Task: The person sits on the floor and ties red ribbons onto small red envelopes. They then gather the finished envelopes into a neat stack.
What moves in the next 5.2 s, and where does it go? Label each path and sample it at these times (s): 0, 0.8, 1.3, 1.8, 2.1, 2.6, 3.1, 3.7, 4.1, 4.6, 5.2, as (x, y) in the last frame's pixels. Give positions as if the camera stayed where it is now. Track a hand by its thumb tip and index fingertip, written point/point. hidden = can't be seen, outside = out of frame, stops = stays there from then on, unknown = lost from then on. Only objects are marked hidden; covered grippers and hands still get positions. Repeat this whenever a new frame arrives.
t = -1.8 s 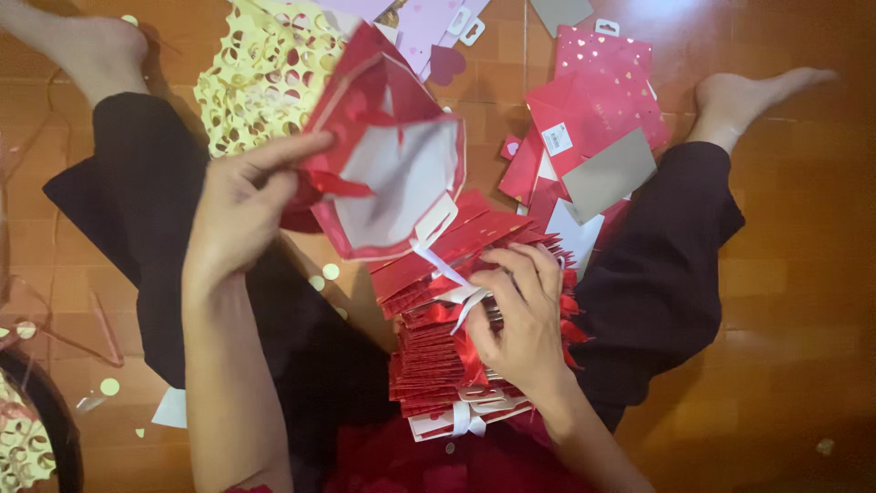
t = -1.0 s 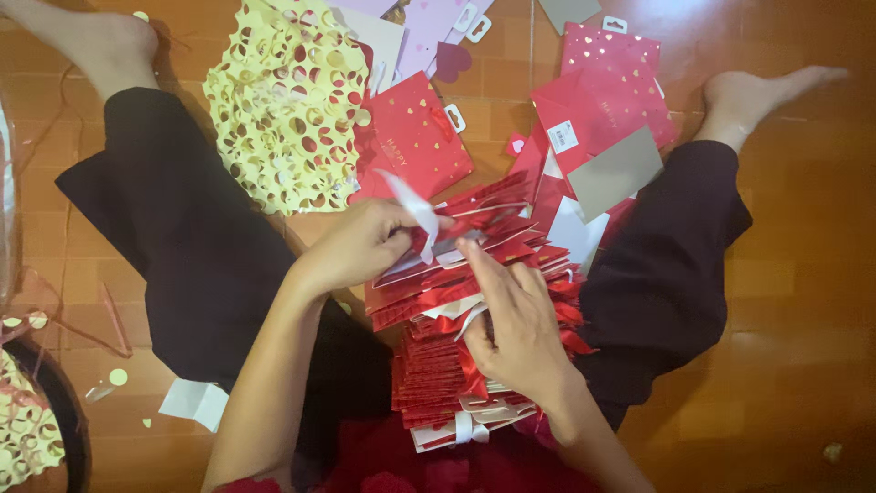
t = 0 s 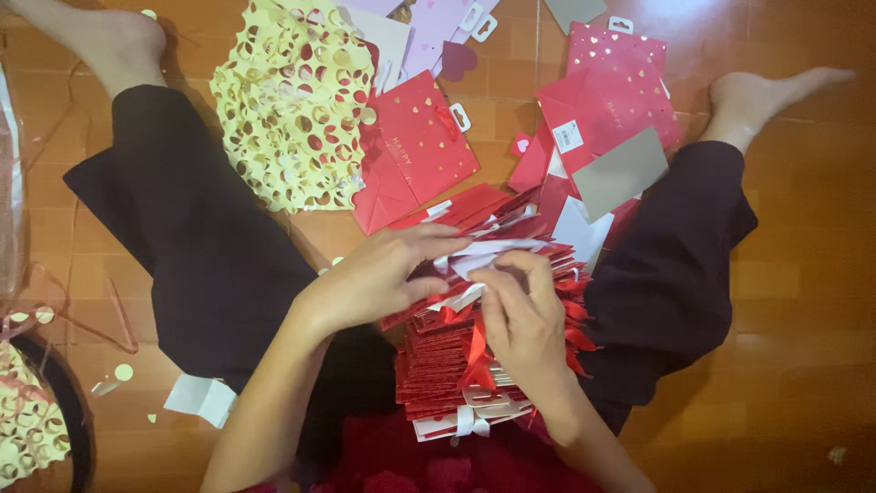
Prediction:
left hand: (444, 288)/(468, 244) (402, 219)/(422, 177) (412, 246)/(444, 226) (442, 307)/(465, 217) (419, 278)/(463, 215) (413, 278)/(472, 216) (418, 249)/(470, 222) (445, 216)/(456, 195) (455, 247)/(478, 226) (456, 252)/(469, 233) (417, 217)/(429, 197)
right hand: (487, 286)/(480, 272) (480, 308)/(467, 288) (492, 289)/(494, 259) (497, 291)/(486, 237) (499, 291)/(490, 244) (491, 299)/(470, 256) (494, 297)/(490, 250) (494, 300)/(471, 253) (491, 299)/(472, 235) (492, 302)/(497, 227) (490, 300)/(491, 273)

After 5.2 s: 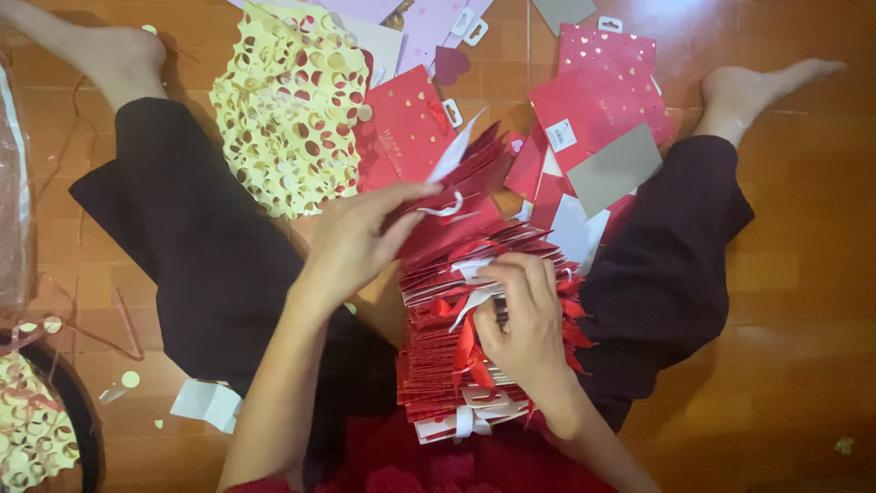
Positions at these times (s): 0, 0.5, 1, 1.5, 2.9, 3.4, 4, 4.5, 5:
left hand: (411, 218)/(423, 198) (457, 269)/(469, 238) (436, 238)/(461, 221) (401, 202)/(429, 178) (445, 232)/(477, 212) (424, 232)/(424, 226) (466, 261)/(447, 215) (434, 242)/(446, 204) (430, 247)/(448, 238)
right hand: (488, 298)/(487, 271) (492, 300)/(482, 289) (495, 307)/(502, 264) (491, 308)/(506, 247) (486, 303)/(505, 254) (487, 304)/(497, 259) (489, 300)/(511, 249) (491, 300)/(507, 260) (491, 302)/(505, 256)

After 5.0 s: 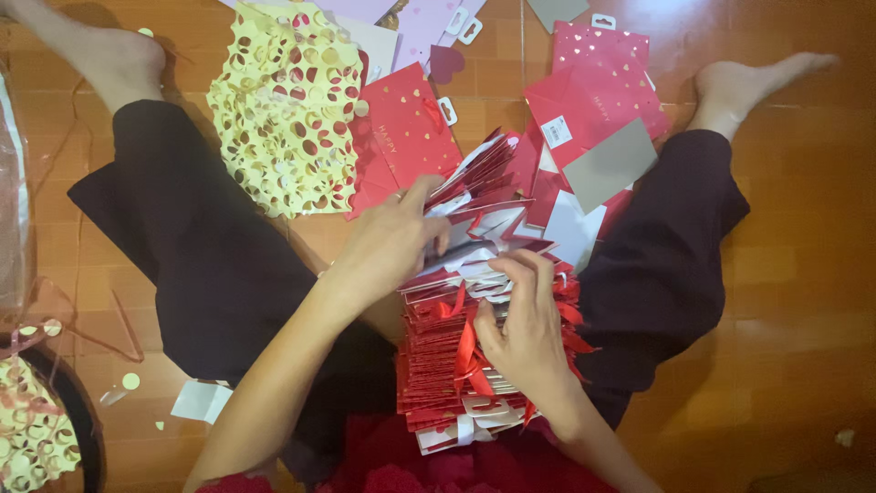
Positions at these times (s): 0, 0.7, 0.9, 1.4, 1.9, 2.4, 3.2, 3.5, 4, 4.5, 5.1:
stack of red gift bags with ribbons: (468, 310) (471, 310) (469, 311) (472, 309) (456, 312) (498, 318) (490, 294) (452, 305) (461, 303) stops
left hand: (424, 249)/(442, 239) (420, 216)/(430, 191) (426, 219)/(430, 212) (462, 263)/(447, 229) (445, 261)/(452, 235) (456, 260)/(464, 233) (455, 243)/(464, 219) (435, 247)/(459, 220) (416, 254)/(442, 217) (431, 249)/(440, 227) (433, 276)/(447, 223)
right hand: (485, 302)/(498, 256) (486, 303)/(499, 254) (485, 303)/(498, 255) (489, 297)/(506, 250) (480, 299)/(500, 254) (563, 305)/(574, 251) (705, 114)/(725, 83) (485, 257)/(476, 225) (482, 298)/(472, 271) (482, 296)/(486, 251) (484, 295)/(491, 260)

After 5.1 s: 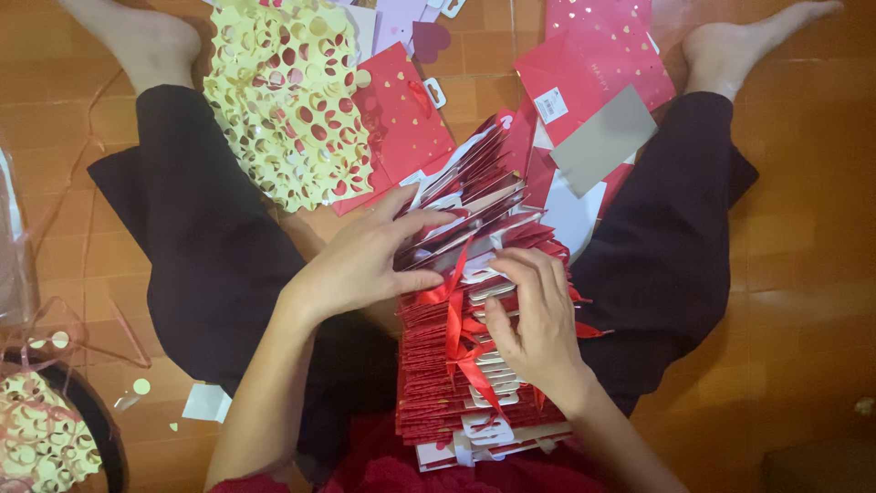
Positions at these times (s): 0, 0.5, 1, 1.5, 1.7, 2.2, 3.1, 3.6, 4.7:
stack of red gift bags with ribbons: (468, 310) (466, 306) (467, 310) (480, 302) (480, 299) (479, 302) (469, 300) (469, 297) (464, 291)
red gift bag with gold hearts: hidden hidden hidden hidden hidden hidden (627, 132) (571, 127) (555, 135)
left hand: (436, 281)/(449, 221) (408, 233)/(410, 199) (415, 250)/(442, 232) (435, 254)/(453, 217) (439, 251)/(452, 217) (420, 232)/(450, 212) (414, 250)/(432, 233) (411, 266)/(435, 240) (415, 234)/(426, 207)
right hand: (491, 299)/(498, 262) (489, 303)/(494, 263) (496, 323)/(458, 260) (515, 242)/(511, 214) (502, 218)/(514, 196) (534, 214)/(524, 210) (821, 150)/(805, 145) (592, 195)/(583, 188) (488, 294)/(489, 264)

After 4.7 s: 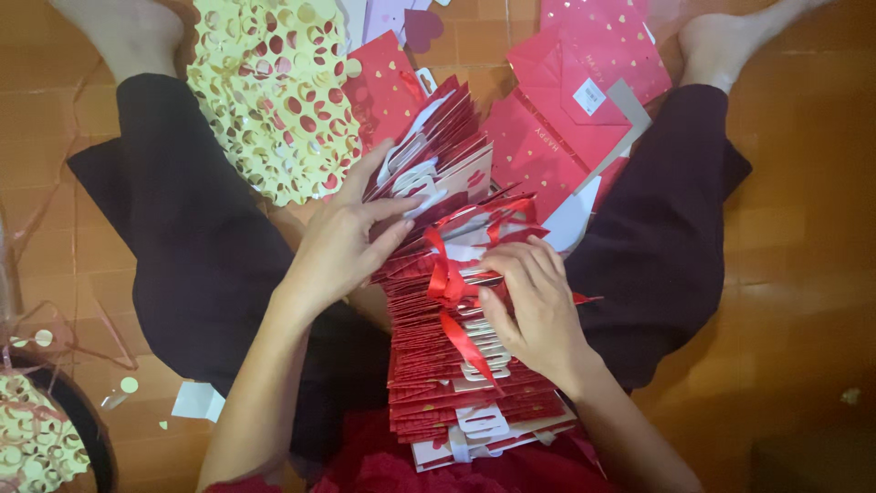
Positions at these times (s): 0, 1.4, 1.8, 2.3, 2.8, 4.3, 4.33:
left hand: (409, 230)/(420, 201) (421, 229)/(408, 228) (430, 268)/(428, 212) (419, 252)/(428, 215) (420, 243)/(419, 225) (397, 241)/(412, 209) (397, 242)/(414, 211)
right hand: (483, 291)/(484, 260) (475, 301)/(467, 287) (479, 313)/(471, 291) (488, 309)/(479, 274) (497, 265)/(495, 231) (460, 329)/(443, 288) (450, 335)/(440, 284)

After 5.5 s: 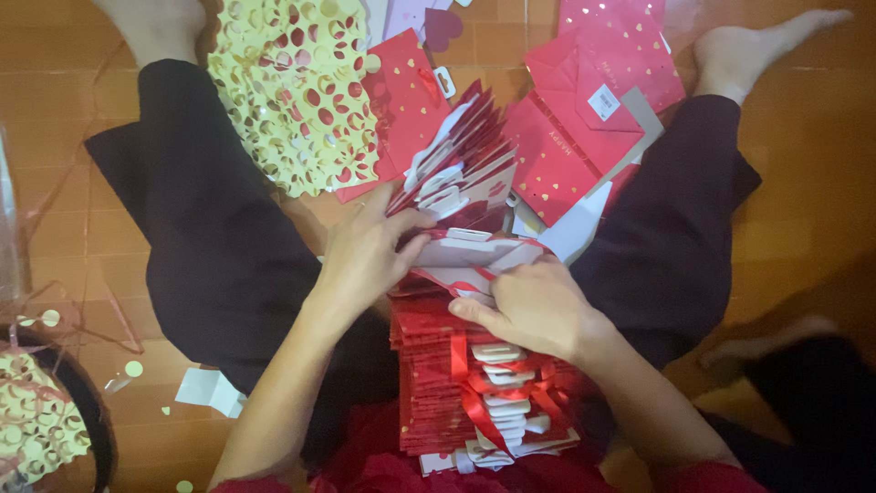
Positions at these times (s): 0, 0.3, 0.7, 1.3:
stack of red gift bags with ribbons: (468, 294) (467, 296) (476, 304) (475, 323)
left hand: (425, 241)/(425, 223) (429, 249)/(430, 235) (419, 256)/(425, 244) (416, 272)/(408, 262)
right hand: (460, 314)/(511, 309) (461, 308)/(475, 240) (492, 260)/(485, 223) (485, 299)/(486, 235)

